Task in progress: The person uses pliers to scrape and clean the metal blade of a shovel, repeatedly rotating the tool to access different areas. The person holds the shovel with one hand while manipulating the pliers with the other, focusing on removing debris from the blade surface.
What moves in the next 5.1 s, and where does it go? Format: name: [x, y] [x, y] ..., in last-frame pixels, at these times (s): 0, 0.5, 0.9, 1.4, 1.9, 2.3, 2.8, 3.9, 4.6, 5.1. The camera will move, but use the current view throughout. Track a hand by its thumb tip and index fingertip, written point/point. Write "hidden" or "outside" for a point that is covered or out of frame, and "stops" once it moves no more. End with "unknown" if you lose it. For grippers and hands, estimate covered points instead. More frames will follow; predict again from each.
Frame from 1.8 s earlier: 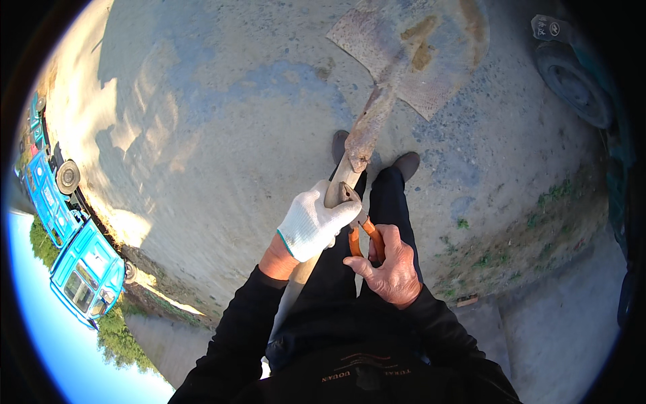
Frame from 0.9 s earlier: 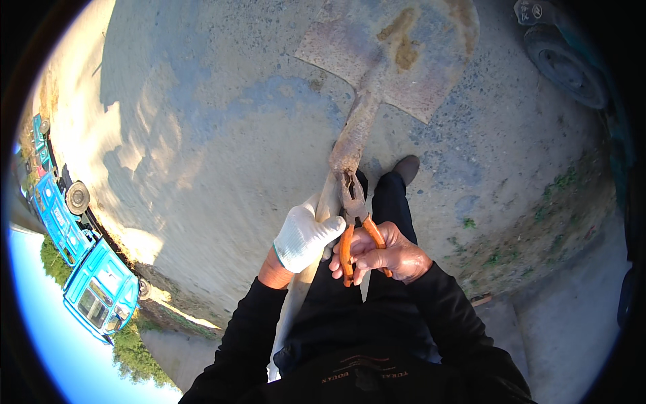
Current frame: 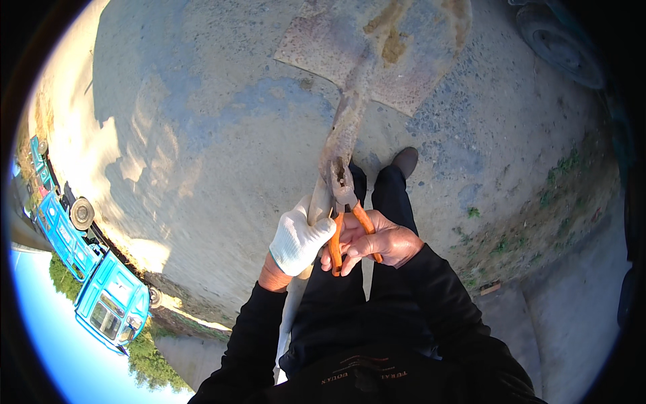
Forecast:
rusty shovel with wooden handle: [347, 119] [348, 129] [342, 119] hidden hidden [272, 64] [334, 77] [340, 74] stops
orange-handled pliers: [346, 207] [344, 209] [339, 201] [390, 217] [409, 228] [407, 236] [398, 222] [380, 127] [364, 102] [361, 98]
left hand: [335, 217]/[327, 201] [335, 222]/[331, 209] [333, 211]/[324, 199] [160, 63]/[154, 64] outside [326, 78]/[326, 86] [366, 93]/[365, 98] [362, 145]/[366, 150] [349, 119]/[363, 125] [366, 101]/[363, 116]
right hand: [354, 256]/[324, 241] [348, 241]/[329, 245] [343, 244]/[326, 241] [386, 252]/[368, 245] [404, 267]/[388, 259] [398, 265]/[391, 262] [384, 240]/[376, 236] [386, 146]/[382, 147] [368, 112]/[367, 117] [362, 106]/[367, 114]

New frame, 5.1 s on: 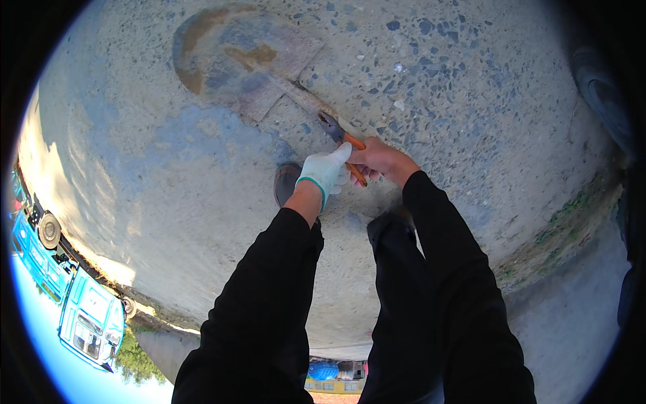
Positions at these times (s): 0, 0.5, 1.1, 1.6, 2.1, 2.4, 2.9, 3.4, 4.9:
left hand: [350, 148]/[343, 167] [348, 143]/[340, 162] [352, 135]/[349, 152] [342, 134]/[348, 143] [343, 136]/[357, 153] [357, 136]/[359, 152] [352, 138]/[360, 158] [352, 143]/[359, 159] [332, 168]/[316, 180]
right hand: [342, 155]/[349, 166] [349, 159]/[349, 167] [348, 160]/[352, 172] [351, 168]/[350, 175] [351, 173]/[348, 177] [351, 172]/[354, 176] [351, 173]/[355, 176] [353, 174]/[355, 179] [344, 166]/[350, 179]

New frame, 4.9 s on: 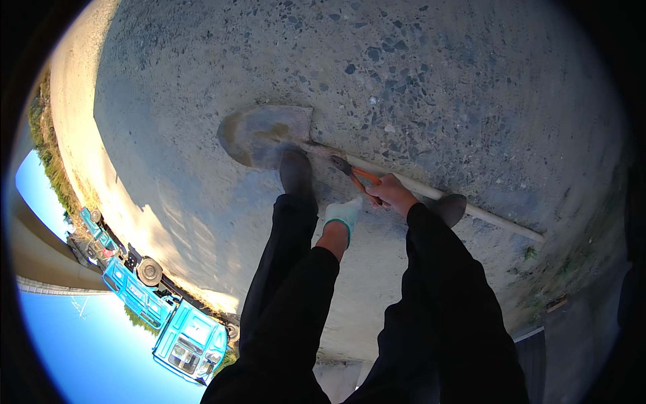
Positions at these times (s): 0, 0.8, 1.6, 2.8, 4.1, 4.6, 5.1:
orange-handled pliers: [353, 174] [358, 179] [360, 177] [361, 179] [351, 173] [361, 182] [384, 196]
left hand: [360, 194]/[355, 205] [376, 173]/[375, 182] [376, 171]/[374, 179] [378, 176]/[374, 184] [346, 188]/[343, 190] [367, 199]/[368, 196] [374, 194]/[370, 197]
right hand: [368, 191]/[375, 200] [370, 204]/[374, 202] [369, 201]/[374, 203] [371, 201]/[375, 206] [367, 193]/[375, 197] [371, 203]/[374, 207] [392, 218]/[390, 220]

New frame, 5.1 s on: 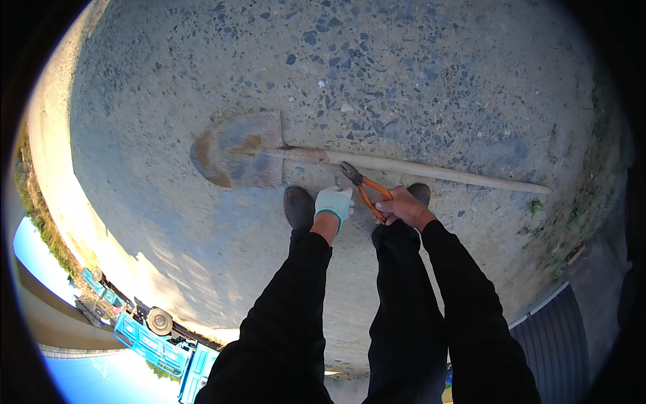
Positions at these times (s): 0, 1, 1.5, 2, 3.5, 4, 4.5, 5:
rusty shovel with wooden handle: [305, 156] [178, 241] [49, 318] hidden [136, 357] [147, 371] [133, 363] [123, 371]
orange-handled pliers: [361, 184] [458, 298] [510, 403] [500, 397] outside outside outside outside
left hand: [352, 185]/[349, 190] [230, 275]/[233, 276] unknown
right hand: [376, 204]/[375, 208] [447, 344]/[440, 322] outside outside/[469, 403] outside outside outside outside

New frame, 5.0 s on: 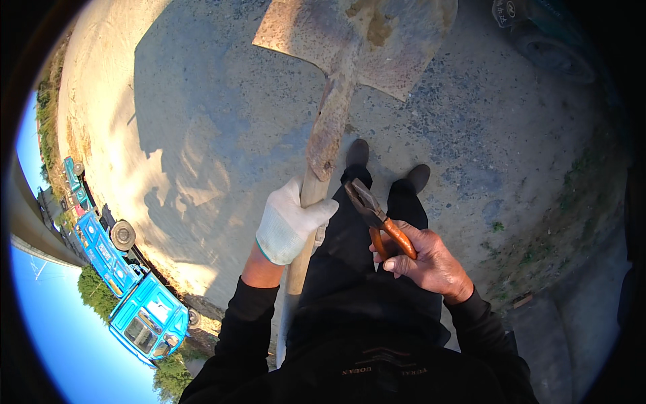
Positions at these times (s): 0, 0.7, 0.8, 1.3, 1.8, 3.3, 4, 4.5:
rusty shovel with wooden handle: [329, 126] [338, 131] [339, 129] [336, 118] [332, 125] [326, 136] [325, 136] [322, 139]
orange-handled pliers: [376, 216] [371, 199] [370, 195] [366, 186] [364, 184] [353, 201] [349, 200] [349, 213]
left hand: [334, 203]/[322, 198] [341, 199]/[322, 199] [342, 197]/[323, 197] [339, 182]/[319, 185] [336, 181]/[314, 183] [328, 199]/[309, 194] [329, 196]/[315, 192] [322, 200]/[313, 186]
right hand: [383, 266]/[374, 226] [384, 239]/[385, 191] [383, 233]/[385, 188] [375, 216]/[389, 183] [370, 204]/[384, 193] [351, 237]/[361, 237] [349, 232]/[359, 226] [350, 257]/[350, 252]

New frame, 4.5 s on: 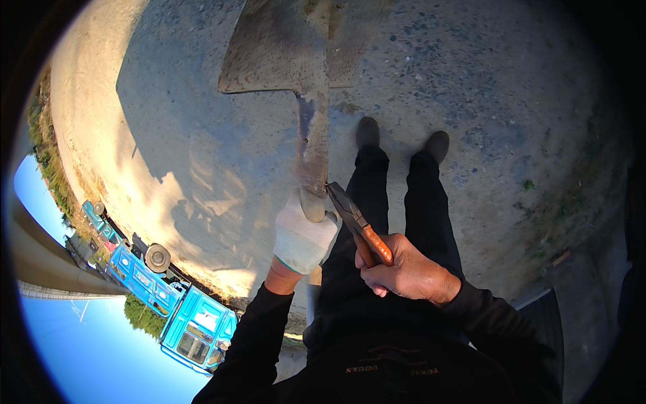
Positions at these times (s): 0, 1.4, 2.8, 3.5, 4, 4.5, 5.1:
rusty shovel with wooden handle: [313, 143] [337, 140] [263, 199] [272, 199] [314, 163] [334, 164] [333, 158]
orange-handled pliers: [359, 226] [376, 233] [455, 195] [612, 242] [441, 224] [433, 221] [422, 231]
left hand: [329, 213]/[316, 199] [348, 217]/[342, 203] [275, 228]/[269, 225] [290, 224]/[284, 223] [338, 229]/[329, 231] [349, 253]/[343, 251] [349, 252]/[342, 250]
right hand: [367, 276]/[366, 271] [389, 289]/[377, 289] [440, 216]/[438, 217] [596, 256]/[601, 235] [441, 263]/[434, 244] [430, 270]/[423, 246] [421, 277]/[413, 252]

